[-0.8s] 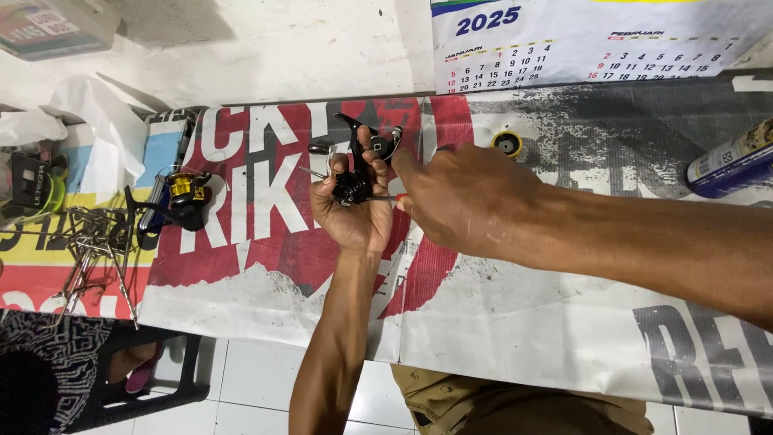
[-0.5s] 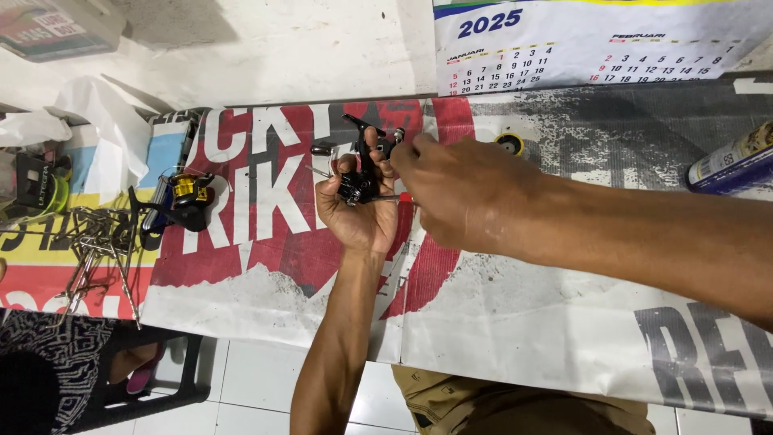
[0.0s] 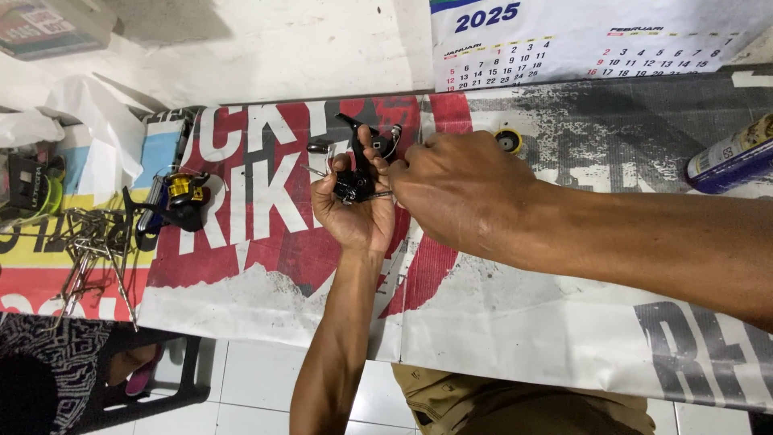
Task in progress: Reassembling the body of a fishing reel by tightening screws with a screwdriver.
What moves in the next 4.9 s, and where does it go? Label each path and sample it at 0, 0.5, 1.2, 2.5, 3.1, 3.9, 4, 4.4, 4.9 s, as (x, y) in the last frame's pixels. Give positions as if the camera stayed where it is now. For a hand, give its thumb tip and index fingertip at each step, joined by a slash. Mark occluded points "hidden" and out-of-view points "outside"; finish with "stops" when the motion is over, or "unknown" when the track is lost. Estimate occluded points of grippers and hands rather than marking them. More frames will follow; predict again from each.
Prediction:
black fishing reel body: (354, 184) (355, 183) (355, 183) (352, 184) (356, 187) (269, 180) (265, 181) (310, 167) (271, 171)
red-handled screwdriver: (389, 195) (389, 194) (392, 195) (393, 195) (405, 198) (408, 203) (386, 250) (403, 213) (373, 277)
left hand: (334, 178)/(340, 169) (335, 176)/(342, 169) (334, 175)/(341, 169) (328, 177)/(338, 169) (338, 182)/(343, 176) (232, 178)/(256, 140) (225, 179)/(248, 147) (270, 161)/(298, 130) (243, 165)/(256, 125)
right hand: (431, 180)/(416, 185) (445, 173)/(411, 167) (438, 183)/(411, 172) (430, 198)/(409, 185) (436, 207)/(433, 209) (428, 222)/(422, 219) (408, 246)/(395, 242) (429, 219)/(407, 203) (394, 259)/(360, 251)

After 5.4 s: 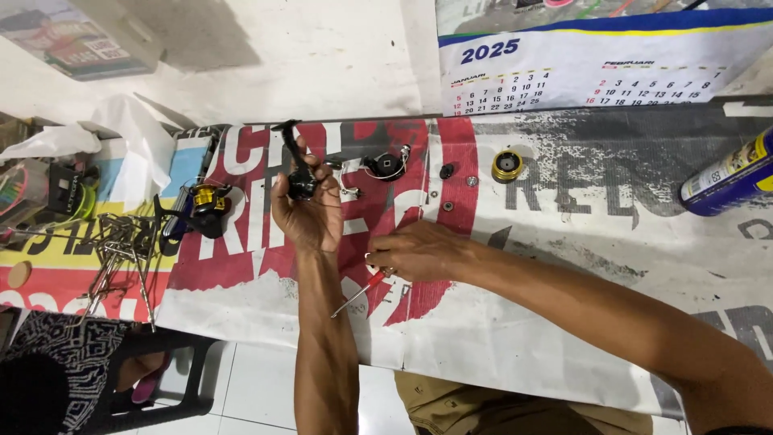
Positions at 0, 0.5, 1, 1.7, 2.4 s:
black fishing reel body: (301, 184) (345, 183) (365, 177) stops
red-handled screwdriver: (372, 283) (395, 201) (396, 175) (410, 150) (394, 202)
left hand: (276, 177)/(297, 146) (322, 169)/(344, 141) (342, 170)/(354, 139) (343, 169)/(352, 137) (341, 167)/(360, 151)
right hand: (388, 266)/(382, 265) (385, 212)/(377, 206) (386, 188)/(382, 179) (386, 177)/(388, 164) (416, 170)/(381, 181)

